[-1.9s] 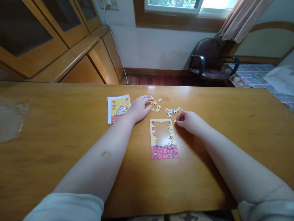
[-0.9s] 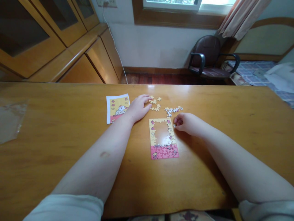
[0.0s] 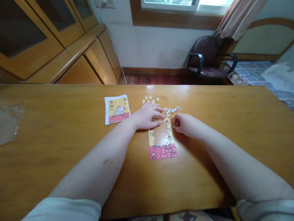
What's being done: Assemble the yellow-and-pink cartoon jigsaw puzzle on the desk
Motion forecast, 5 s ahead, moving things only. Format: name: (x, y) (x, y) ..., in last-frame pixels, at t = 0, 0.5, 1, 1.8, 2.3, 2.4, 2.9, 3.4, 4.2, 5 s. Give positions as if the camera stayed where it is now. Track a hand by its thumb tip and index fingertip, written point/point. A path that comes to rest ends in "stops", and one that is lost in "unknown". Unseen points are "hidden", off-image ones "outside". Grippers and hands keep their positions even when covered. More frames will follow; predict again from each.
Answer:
partly assembled yellow-and-pink jigsaw puzzle: (162, 139) (162, 139) (162, 139) (162, 139) (160, 135) stops
white-and-yellow jigsaw piece: (174, 126) (173, 126) (175, 127) (175, 129) (176, 119) (176, 118) (174, 123) (174, 127) (170, 130) (164, 135)
left hand: (161, 124)/(163, 122) (161, 122)/(163, 121) (160, 123)/(163, 120) (157, 121)/(158, 120) (155, 119)/(156, 118) (155, 118)/(156, 118) (155, 117)/(157, 116) (156, 115)/(158, 116) stops
right hand: (178, 128)/(174, 125) (177, 127)/(176, 126) (179, 129)/(176, 127) (180, 131)/(181, 133) (179, 127)/(179, 125) (178, 122)/(179, 120) (178, 124)/(176, 125) (178, 130)/(176, 130) (170, 131)/(171, 130) (167, 137)/(164, 133)

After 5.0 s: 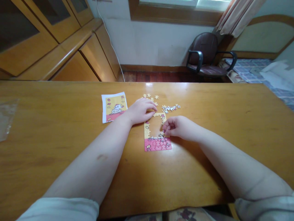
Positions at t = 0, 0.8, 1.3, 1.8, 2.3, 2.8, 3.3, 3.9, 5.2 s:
right hand: (166, 135)/(163, 132) (167, 134)/(164, 132) (168, 131)/(165, 131) (165, 135)/(162, 135) (165, 134)/(163, 133) (165, 135)/(166, 134) (165, 131)/(167, 128) (171, 139)/(173, 129) (166, 144)/(159, 118)

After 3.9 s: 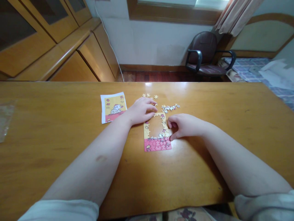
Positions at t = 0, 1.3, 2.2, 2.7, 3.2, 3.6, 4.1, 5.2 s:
left hand: (154, 113)/(156, 113) (155, 115)/(157, 114) (146, 106)/(153, 109) (147, 109)/(150, 116) (145, 108)/(153, 112) (146, 107)/(154, 111) stops
right hand: (171, 139)/(172, 129) (166, 144)/(158, 117) (166, 123)/(162, 118) (166, 125)/(162, 127) (173, 114)/(168, 114) (170, 112)/(168, 107) (169, 112)/(168, 111) (170, 114)/(170, 115)

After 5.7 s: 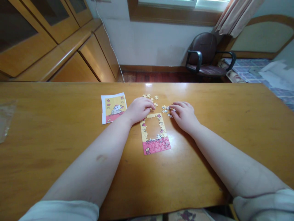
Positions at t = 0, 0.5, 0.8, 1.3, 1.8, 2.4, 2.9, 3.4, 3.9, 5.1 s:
white jigsaw piece with black lines: hidden hidden hidden (174, 111) (174, 113) (176, 112) (177, 114) (178, 116) (176, 118) (157, 141)
right hand: (173, 110)/(170, 108) (174, 111)/(169, 110) (174, 110)/(173, 110) (175, 111)/(173, 111) (175, 113)/(174, 114) (177, 114)/(177, 115) (179, 115)/(176, 113) (180, 118)/(178, 117) (178, 119)/(177, 118) (166, 156)/(165, 151)

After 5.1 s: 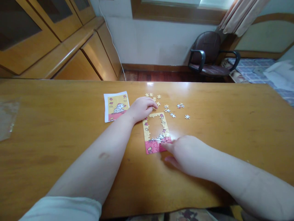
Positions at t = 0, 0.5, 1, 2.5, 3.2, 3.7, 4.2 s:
right hand: (168, 156)/(167, 151) (167, 163)/(162, 145) (164, 161)/(161, 144) (159, 158)/(159, 140) (161, 152)/(161, 138) (159, 150)/(159, 133) (160, 151)/(160, 136)

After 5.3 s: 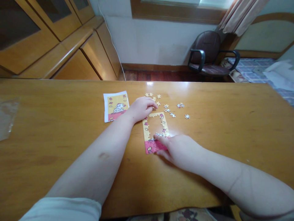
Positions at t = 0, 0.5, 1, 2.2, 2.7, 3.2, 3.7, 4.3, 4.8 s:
pale yellow-and-white jigsaw piece: (187, 117) hidden hidden hidden hidden (175, 120) (174, 131) (174, 134) (170, 136)
right hand: (159, 151)/(157, 137) (168, 121)/(168, 120) (183, 107)/(181, 108) (186, 108)/(183, 110) (185, 109)/(182, 110) (180, 120)/(175, 121) (177, 134)/(178, 133) (177, 133)/(177, 135) (172, 136)/(169, 139)

